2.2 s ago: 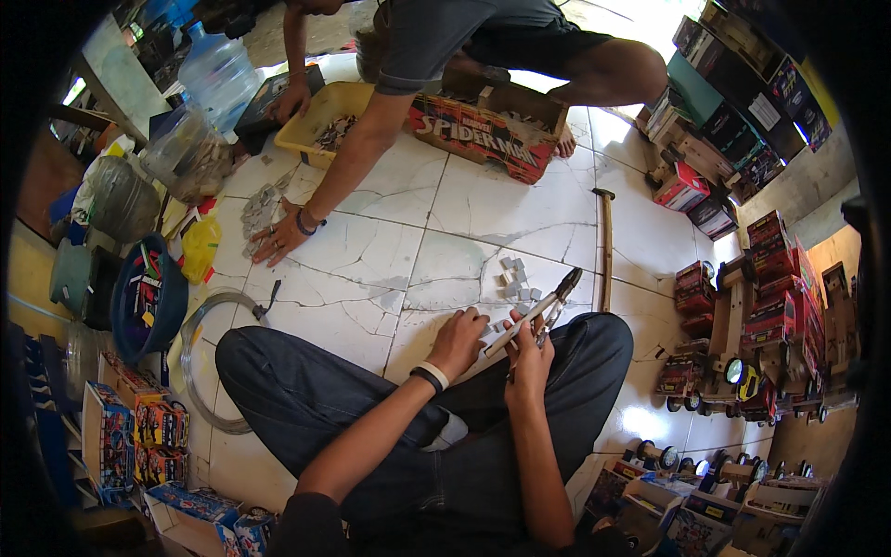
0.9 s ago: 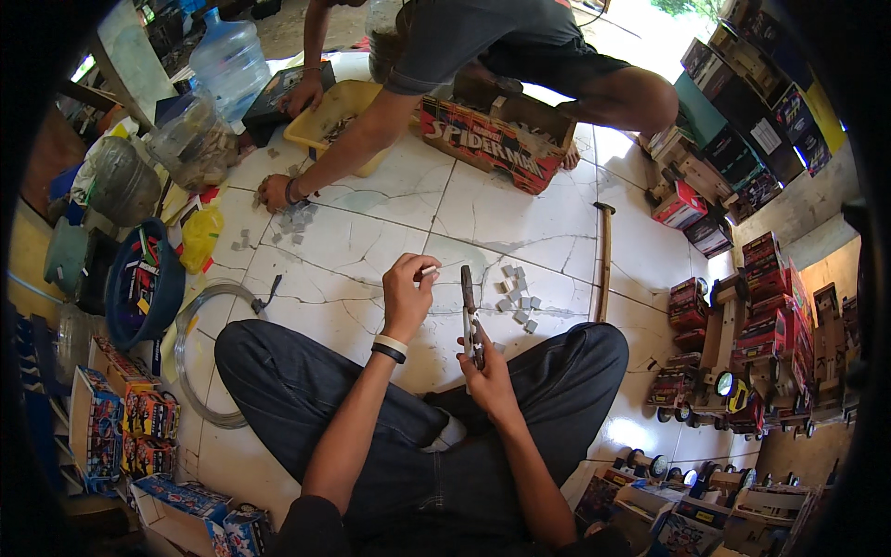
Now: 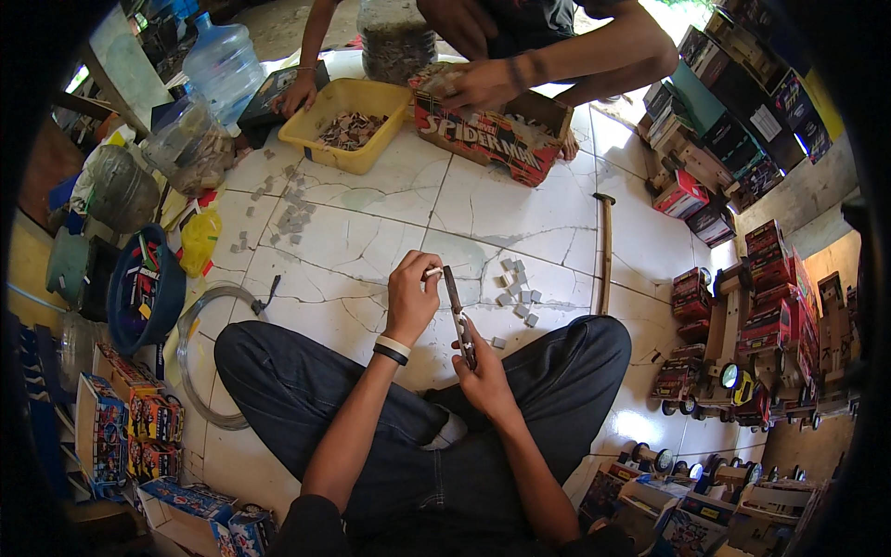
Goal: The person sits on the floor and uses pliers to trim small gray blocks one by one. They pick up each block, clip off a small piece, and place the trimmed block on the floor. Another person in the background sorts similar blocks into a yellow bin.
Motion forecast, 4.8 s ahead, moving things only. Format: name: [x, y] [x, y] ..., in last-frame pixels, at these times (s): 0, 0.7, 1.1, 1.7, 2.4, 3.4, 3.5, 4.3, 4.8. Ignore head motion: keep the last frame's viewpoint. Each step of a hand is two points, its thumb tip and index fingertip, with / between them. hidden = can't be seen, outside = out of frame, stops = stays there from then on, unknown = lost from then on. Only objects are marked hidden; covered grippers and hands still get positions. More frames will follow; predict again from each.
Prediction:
long-handled metal pliers: [458, 312] [455, 311] [479, 300] [461, 305] stops
left hand: [434, 275]/[438, 265] [435, 265]/[437, 260] [419, 254]/[424, 254] [419, 253]/[425, 256] stops
right hand: [453, 357]/[465, 317] [461, 360]/[468, 307] [471, 345]/[489, 302] [461, 354]/[469, 304] stops

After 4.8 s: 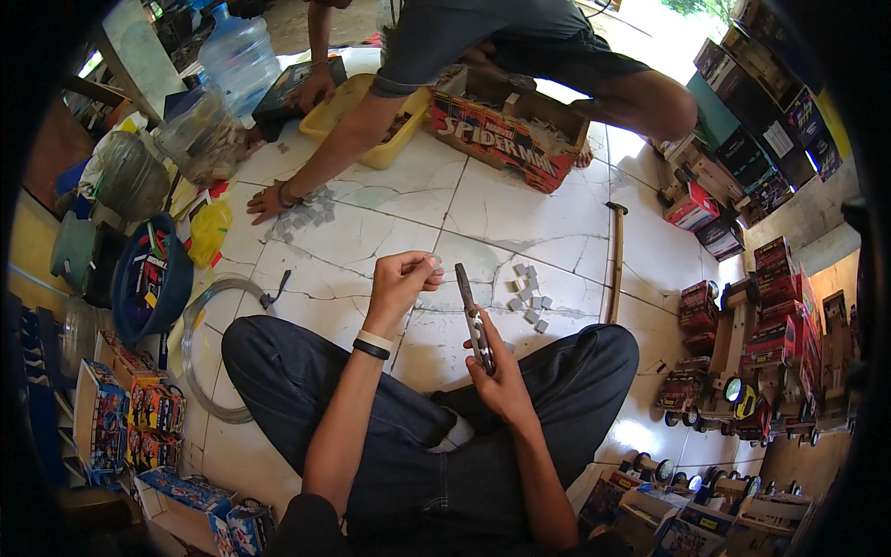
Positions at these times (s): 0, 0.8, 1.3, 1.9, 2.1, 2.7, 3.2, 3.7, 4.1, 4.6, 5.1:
small gray block: [436, 262] [438, 266] [439, 250] [434, 253] [435, 252] [433, 257] [451, 254] [445, 256] [454, 261] stops
left hand: [433, 258]/[439, 262] [439, 261]/[442, 267] [441, 259]/[463, 257] [441, 268]/[459, 257] [441, 267]/[459, 256] [441, 271]/[458, 262] [447, 268]/[463, 254] [444, 265]/[444, 261] [452, 268]/[454, 262] stops

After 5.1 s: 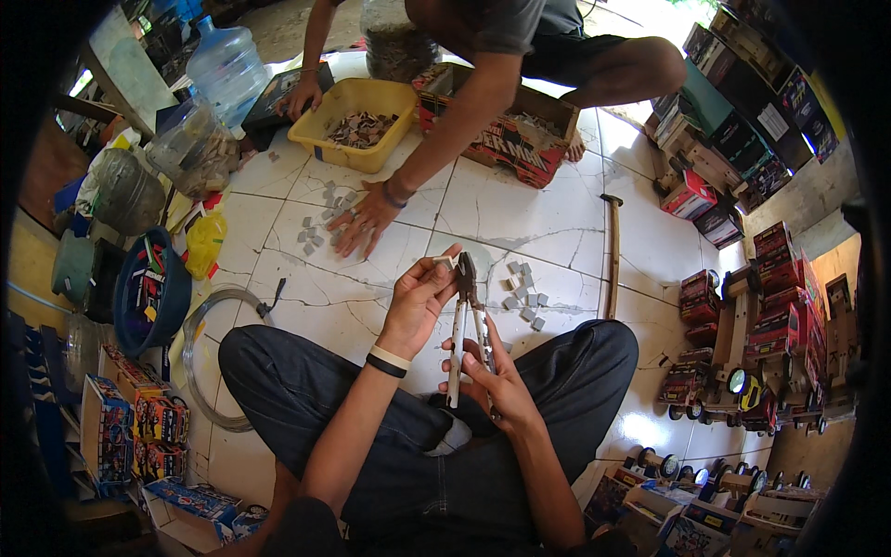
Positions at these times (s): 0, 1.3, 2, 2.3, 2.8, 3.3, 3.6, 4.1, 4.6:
long-handled metal pliers: [469, 302] [558, 311] [473, 312] [472, 308] [471, 309] [467, 312] [488, 301] [467, 310] [472, 308]
small gray block: [444, 262] [486, 298] stops
small gray block: hidden [500, 339] [451, 270] [450, 266] [453, 261] [447, 267] [438, 261] [434, 261] [445, 266]
left hand: [443, 267]/[442, 266] [491, 341]/[502, 327] [446, 272]/[448, 264] [447, 271]/[449, 262] [454, 267]/[457, 253] [443, 270]/[447, 263] [435, 259]/[442, 260] [429, 256]/[438, 262] [445, 260]/[451, 267]
right hand: [464, 357]/[478, 312] [535, 331]/[546, 317] [467, 361]/[473, 332] [467, 357]/[480, 321] [463, 362]/[462, 333] [473, 367]/[485, 309] [477, 352]/[498, 306] [464, 360]/[476, 314] [466, 360]/[481, 310]

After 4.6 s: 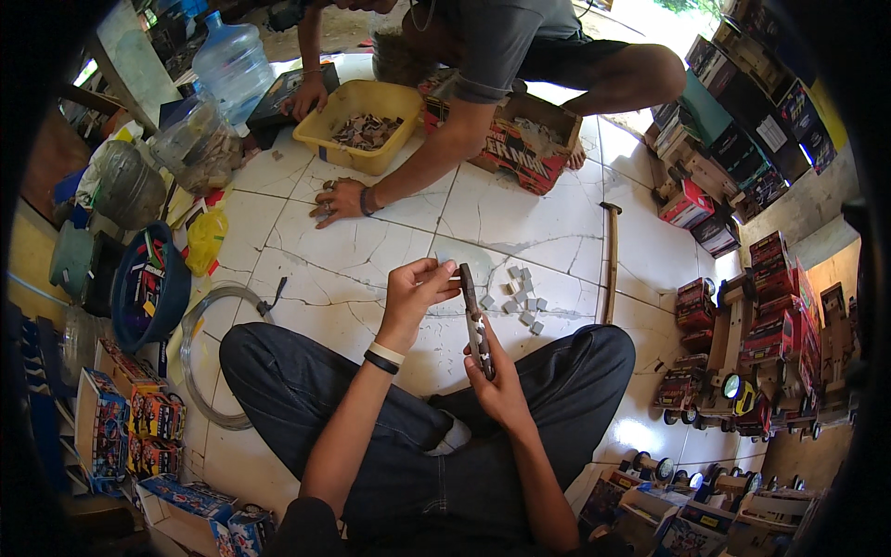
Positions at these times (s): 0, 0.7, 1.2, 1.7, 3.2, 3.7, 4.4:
long-handled metal pliers: [473, 311] [468, 313] [470, 312] [454, 321] [471, 309] [469, 309] [495, 316]
small gray block: [448, 269] [436, 264] [440, 255] [434, 257] [452, 269] [451, 270] [458, 283]
left hand: [448, 263]/[453, 270] [441, 267]/[442, 278] [438, 266]/[454, 267] [432, 278]/[448, 274] [447, 276]/[449, 272] [448, 279]/[447, 274] [458, 283]/[455, 275]
right hand: [466, 362]/[481, 313] [465, 364]/[477, 313] [465, 365]/[471, 324] [454, 371]/[463, 322] [469, 358]/[466, 322] [459, 361]/[443, 348] [473, 348]/[471, 344]

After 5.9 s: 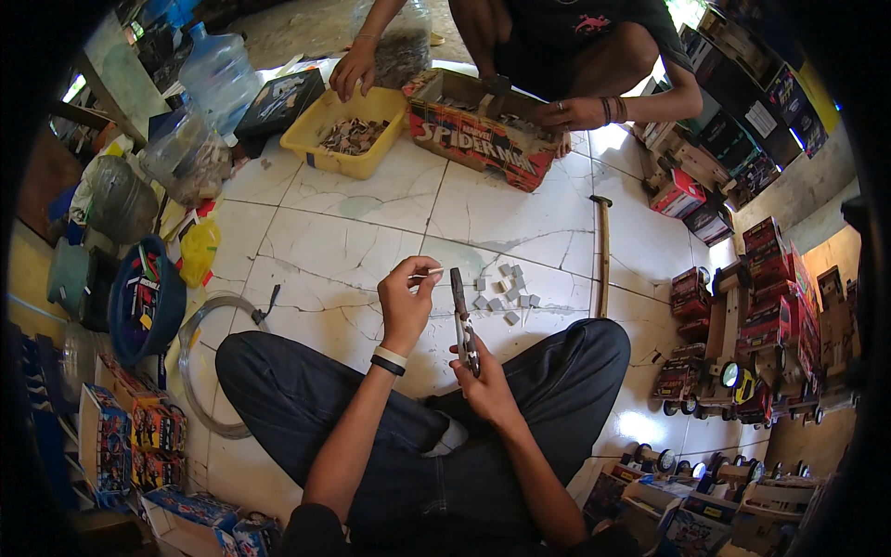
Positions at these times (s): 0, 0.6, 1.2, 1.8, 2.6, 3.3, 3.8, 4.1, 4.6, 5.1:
left hand: [435, 276]/[434, 266] [436, 279]/[439, 269] [436, 278]/[439, 267] [441, 274]/[442, 264] [417, 260]/[418, 253] [425, 264]/[427, 260] stops
right hand: [453, 363]/[458, 340] [455, 365]/[468, 327] [455, 366]/[468, 325] [453, 368]/[461, 330] [468, 358]/[484, 311] [461, 365]/[472, 316] stops

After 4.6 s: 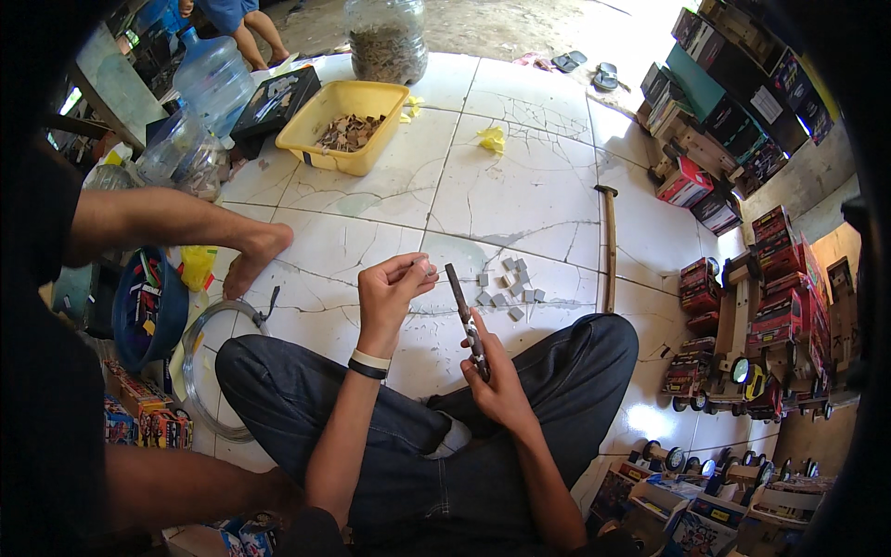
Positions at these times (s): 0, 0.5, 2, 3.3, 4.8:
long-handled metal pliers: [464, 311] [461, 312] [441, 324] [463, 308] [551, 306]
left hand: [424, 261]/[427, 257] [421, 262]/[425, 257] [414, 288]/[428, 281] [436, 277]/[434, 277] [443, 284]/[446, 274]
right hand: [463, 365]/[474, 311] [461, 367]/[474, 311] [454, 379]/[451, 325] [462, 365]/[456, 327] [531, 326]/[530, 315]

